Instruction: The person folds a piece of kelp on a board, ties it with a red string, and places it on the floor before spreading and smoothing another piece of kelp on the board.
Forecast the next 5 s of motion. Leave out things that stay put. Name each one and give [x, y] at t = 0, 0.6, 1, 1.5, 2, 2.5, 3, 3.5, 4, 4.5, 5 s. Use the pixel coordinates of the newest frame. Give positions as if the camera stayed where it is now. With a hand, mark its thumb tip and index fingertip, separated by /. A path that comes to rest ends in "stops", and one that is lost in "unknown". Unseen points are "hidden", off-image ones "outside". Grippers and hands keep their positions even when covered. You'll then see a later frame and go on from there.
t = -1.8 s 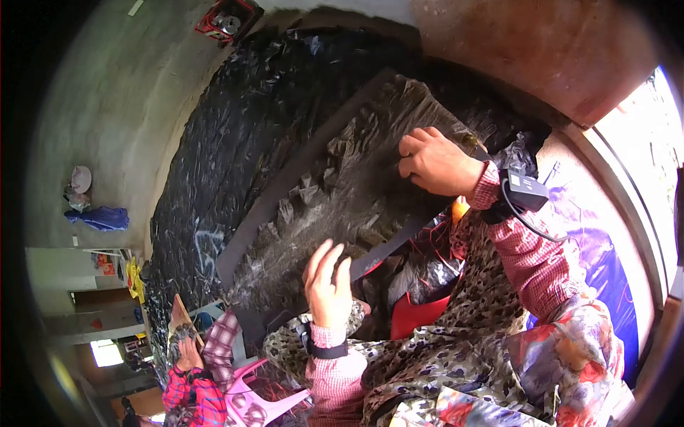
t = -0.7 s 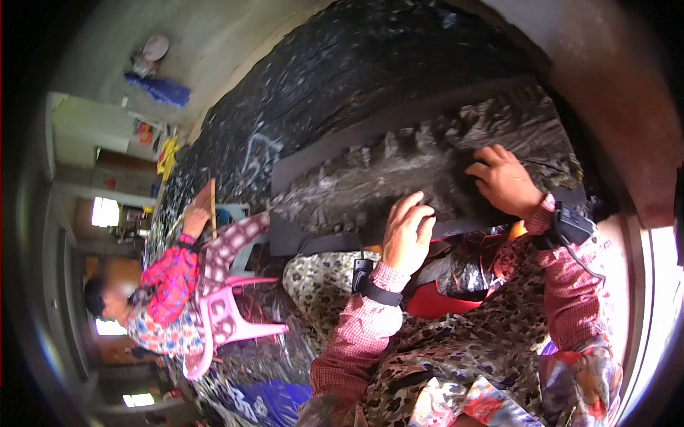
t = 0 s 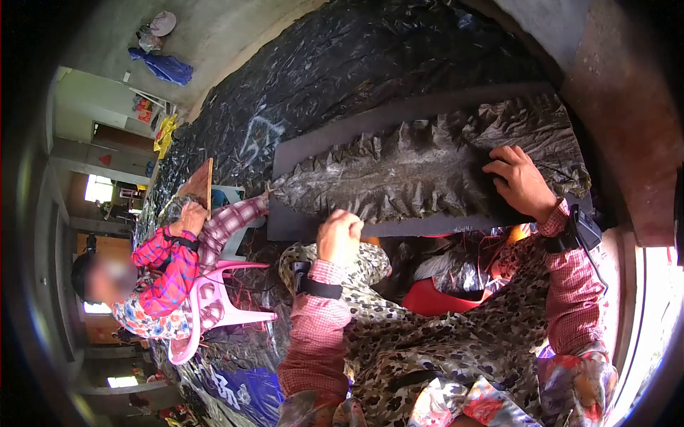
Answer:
left hand: [358, 226]/[356, 221] [346, 161]/[344, 154] [344, 154]/[343, 149] [324, 153]/[326, 147] [340, 162]/[333, 147] [321, 176]/[311, 162] [309, 209]/[314, 201] [305, 220]/[307, 205] [301, 207]/[298, 196] [343, 193]/[344, 186] [363, 188]/[361, 161]
right hand: [501, 181]/[490, 168] [429, 230]/[422, 206] stops

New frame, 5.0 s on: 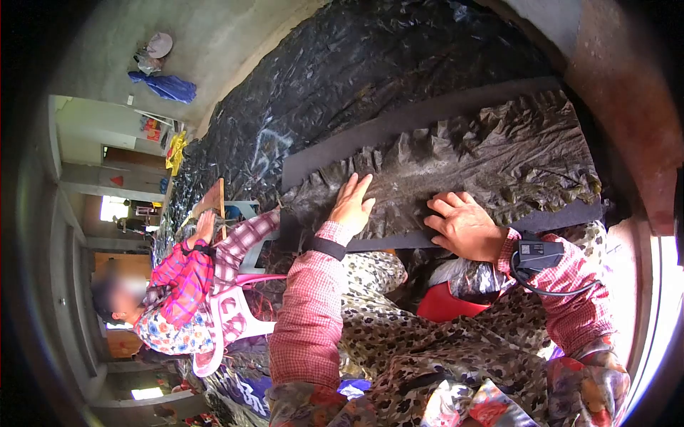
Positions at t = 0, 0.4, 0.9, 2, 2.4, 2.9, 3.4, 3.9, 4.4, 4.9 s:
left hand: [370, 202]/[366, 175] [351, 200]/[337, 176] [339, 198]/[330, 183] [277, 266]/[279, 262] [366, 260]/[357, 244] [368, 246]/[362, 233] [370, 248]/[367, 229] [367, 246]/[364, 227] [397, 234]/[399, 213] [410, 231]/[410, 211]

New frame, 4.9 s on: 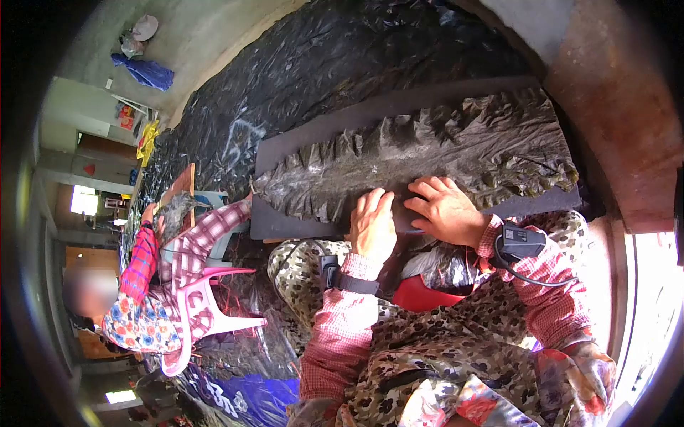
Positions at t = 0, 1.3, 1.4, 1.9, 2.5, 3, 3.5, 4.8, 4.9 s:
long dark kelp sheet: [411, 157] [426, 151] [425, 151] [423, 154] [428, 161] [429, 151] [426, 151] [418, 149] [416, 150]
left hand: [389, 215]/[389, 194] [438, 138]/[441, 127] [440, 133]/[442, 119] [461, 110]/[467, 101] [449, 205]/[456, 189] stops
right hand: [418, 223]/[407, 200] [443, 198]/[444, 181] [443, 198]/[445, 182] [444, 198]/[442, 179] [541, 157]/[541, 145] [573, 149]/[573, 141] [542, 170]/[539, 164] [556, 114]/[554, 112] [553, 109]/[550, 108]

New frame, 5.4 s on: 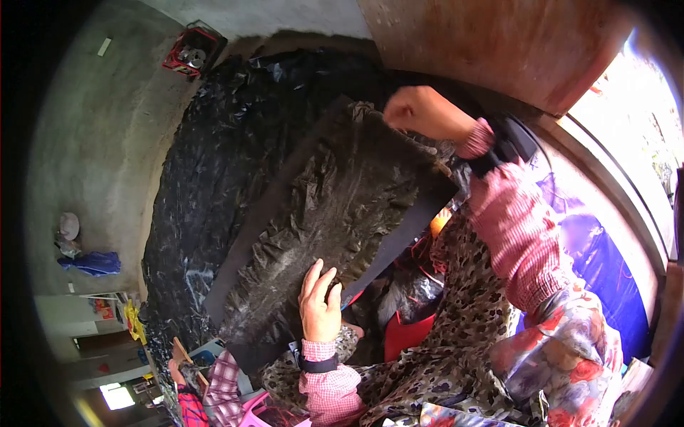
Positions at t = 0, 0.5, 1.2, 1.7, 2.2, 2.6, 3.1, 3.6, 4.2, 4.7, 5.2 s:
left hand: [336, 287]/[332, 271] [337, 287]/[333, 271] [337, 286]/[330, 270] [286, 339]/[267, 327] [271, 347]/[262, 336] [249, 339]/[241, 328] [252, 296]/[234, 287] [255, 309]/[237, 301] [290, 304]/[269, 290] [288, 304]/[269, 289] [284, 306]/[267, 289]
right hand: [395, 119]/[391, 114] [392, 199]/[386, 195] [385, 198]/[374, 193] [384, 198]/[373, 194] [329, 270]/[321, 265] [320, 269]/[316, 264] [319, 271]/[315, 265] [323, 269]/[316, 264] [381, 186]/[376, 177] [446, 117]/[445, 118] [425, 153]/[411, 162]

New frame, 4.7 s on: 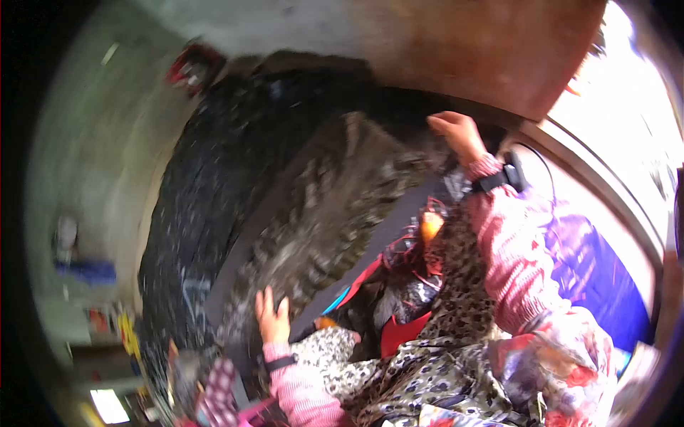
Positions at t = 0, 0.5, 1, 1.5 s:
left hand: [285, 302]/[267, 288] [281, 303]/[265, 288] [282, 306]/[265, 290] [263, 309]/[253, 297]
right hand: [429, 120]/[429, 122] [411, 154]/[400, 165] [407, 139]/[399, 142] [418, 109]/[416, 97]

